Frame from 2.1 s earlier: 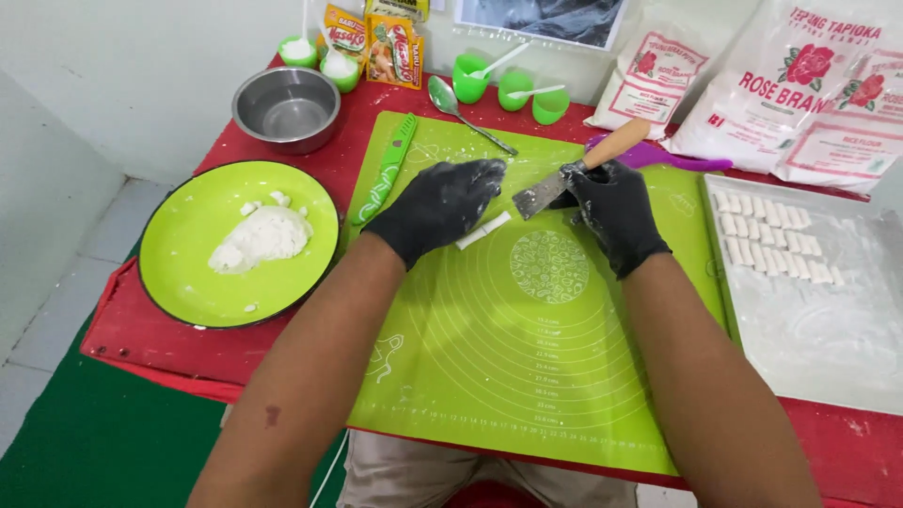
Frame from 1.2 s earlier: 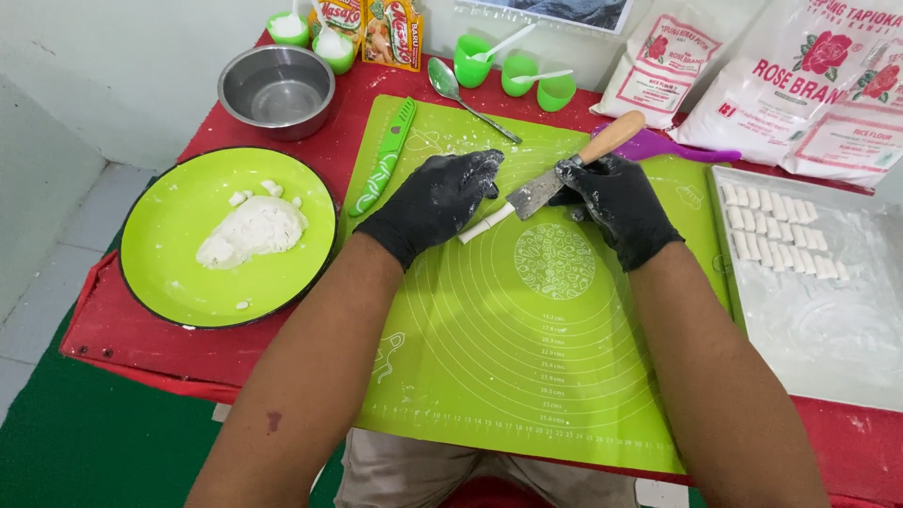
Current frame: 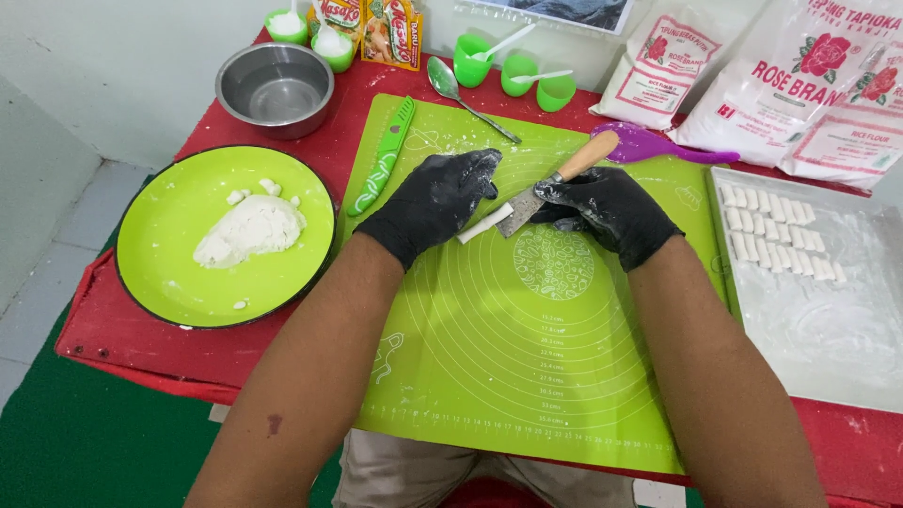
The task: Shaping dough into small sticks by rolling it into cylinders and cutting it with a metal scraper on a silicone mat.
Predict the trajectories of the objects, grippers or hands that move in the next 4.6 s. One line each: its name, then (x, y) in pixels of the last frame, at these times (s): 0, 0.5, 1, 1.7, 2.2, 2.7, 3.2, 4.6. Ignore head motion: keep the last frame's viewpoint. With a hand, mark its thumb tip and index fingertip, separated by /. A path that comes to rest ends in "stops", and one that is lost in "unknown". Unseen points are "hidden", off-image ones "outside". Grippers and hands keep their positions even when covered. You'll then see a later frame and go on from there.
metal scraper with wooden handle: (552, 181) (550, 183) (545, 184) (550, 182) (555, 179) (590, 143) (570, 139) (862, 344)
small white dough stick: (498, 213) (499, 214) (497, 216) (501, 211) (504, 209) (534, 133) (503, 126) (851, 295)
left hand: (487, 183)/(495, 168) (481, 181)/(493, 159) (484, 180)/(490, 163) (491, 171)/(496, 157) (489, 172)/(498, 160) (546, 217)/(539, 148) (552, 160)/(528, 124) (542, 191)/(554, 146)
right hand: (540, 192)/(545, 194) (541, 189)/(546, 195) (534, 194)/(540, 195) (546, 190)/(549, 192) (541, 185)/(545, 191) (599, 152)/(580, 139) (600, 148)/(570, 131) (845, 355)/(856, 326)

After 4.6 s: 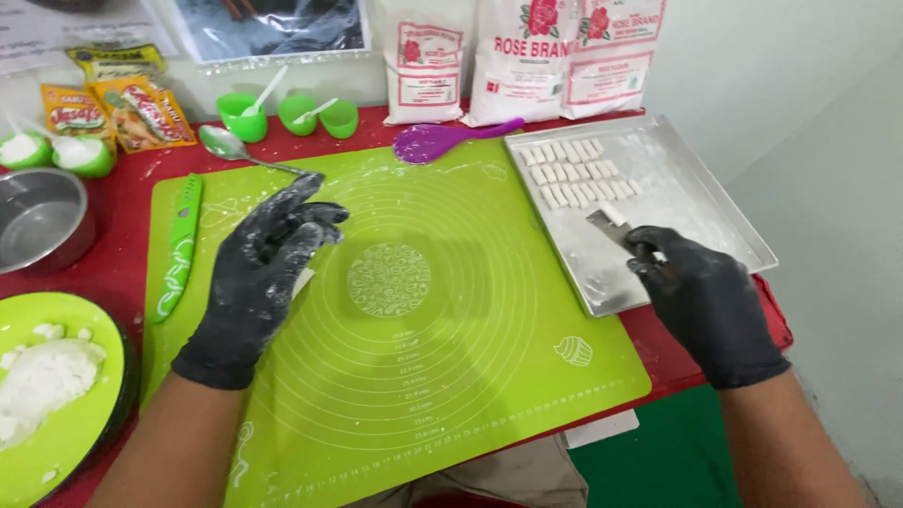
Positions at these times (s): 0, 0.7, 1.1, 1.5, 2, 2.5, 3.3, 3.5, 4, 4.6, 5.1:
metal scraper with wooden handle: (642, 248) (599, 261) (590, 261) (581, 263) (585, 265) (589, 276) (599, 268) (602, 269) (620, 229) (610, 234) (606, 230)
small white dough stick: (612, 214) (580, 224) (574, 222) (571, 219) (571, 219) (568, 226) stops
right hand: (636, 262)/(632, 236) (603, 268)/(589, 238) (601, 266)/(586, 233) (585, 267)/(588, 245) (590, 272)/(588, 246) (597, 278)/(580, 237) (612, 273)/(572, 235) (613, 281)/(571, 238) (606, 249)/(603, 237) (587, 247)/(586, 237) (585, 243)/(587, 231)

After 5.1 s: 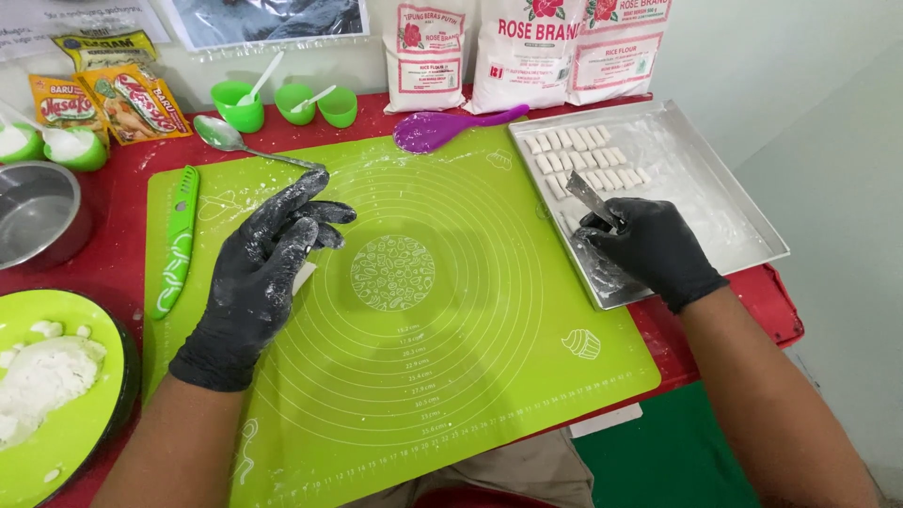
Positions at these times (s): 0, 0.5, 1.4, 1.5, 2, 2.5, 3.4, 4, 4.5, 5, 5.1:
metal scraper with wooden handle: (612, 220) (606, 219) (601, 214) (601, 213) (629, 200) (645, 151) (685, 103) (714, 106) (687, 136) (628, 159) (625, 160)
left hand: (311, 227)/(320, 179) (311, 226)/(319, 179) (312, 227)/(321, 181) (310, 227)/(320, 182) (305, 225)/(312, 179) (354, 231)/(368, 196) (575, 214)/(578, 191) (575, 218)/(569, 198) (564, 224)/(571, 202) stops
right hand: (590, 233)/(592, 221) (584, 232)/(595, 227) (580, 224)/(592, 217) (581, 224)/(604, 229) (616, 214)/(629, 212) (641, 170)/(630, 120) (699, 120)/(730, 91) (726, 125)/(784, 70) (684, 141)/(723, 94) (622, 162)/(639, 125) (618, 162)/(633, 127)

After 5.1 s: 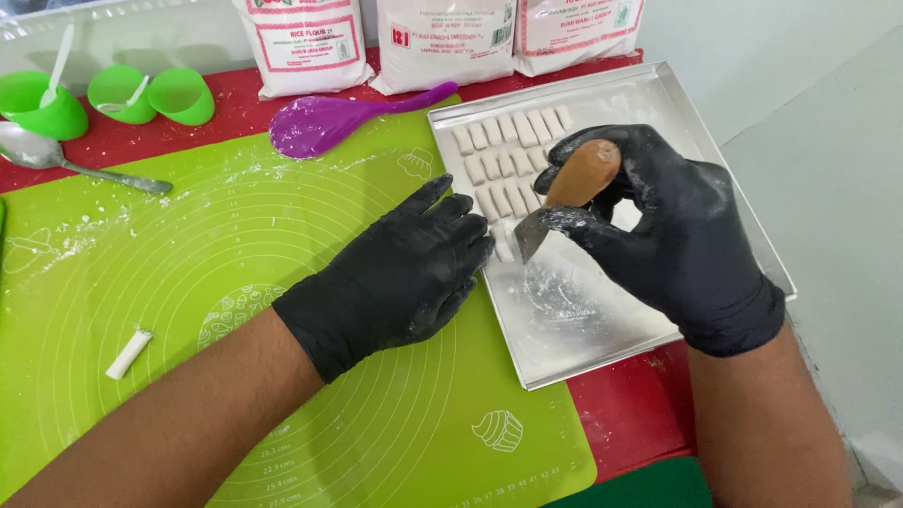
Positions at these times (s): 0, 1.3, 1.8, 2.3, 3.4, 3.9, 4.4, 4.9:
metal scraper with wooden handle: (553, 209) (546, 210) (563, 200) (547, 206) (326, 275) (289, 227) (186, 224) (181, 235)
left hand: (475, 278)/(489, 242) (481, 275)/(488, 256) (474, 275)/(489, 246) (474, 276)/(490, 237) (64, 335)/(58, 266) (133, 321)/(123, 259) (157, 356)/(138, 270) (183, 348)/(149, 264)
right hand: (544, 211)/(568, 158) (536, 212)/(559, 153) (555, 195)/(580, 142) (538, 211)/(562, 153) (362, 295)/(349, 240) (324, 226)/(271, 214) (191, 212)/(177, 212) (187, 223)/(177, 225)

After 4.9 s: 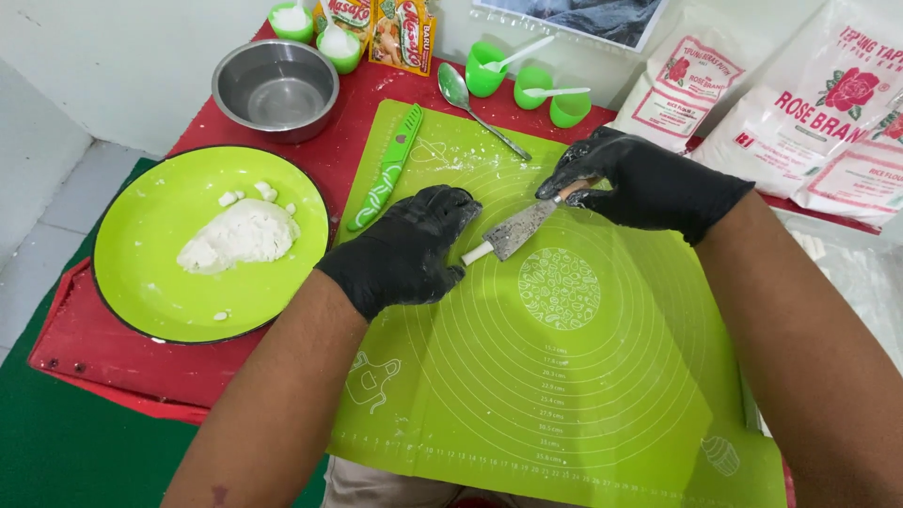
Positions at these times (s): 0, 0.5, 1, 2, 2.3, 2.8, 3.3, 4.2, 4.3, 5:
metal scraper with wooden handle: (553, 202) (560, 197) (546, 211) (659, 249) (823, 346) (847, 402) (818, 381) (802, 358) stops
small white dough stick: (477, 253) (477, 253) (477, 253) (585, 218) (777, 279) (823, 349) (802, 339) (793, 320) stops
left hand: (463, 276)/(473, 206) (464, 273)/(474, 205) (465, 275)/(471, 204) (492, 291)/(503, 190) (477, 273)/(500, 188) (473, 273)/(493, 197) (466, 281)/(497, 201) (459, 291)/(498, 203) stops
right hand: (568, 197)/(553, 194) (574, 194)/(556, 187) (552, 210)/(535, 204) (673, 266)/(650, 229) (837, 379)/(809, 315) (861, 440)/(848, 374) (840, 433)/(827, 355) (831, 406)/(813, 331) (840, 410)/(816, 330) (832, 409)/(816, 328)

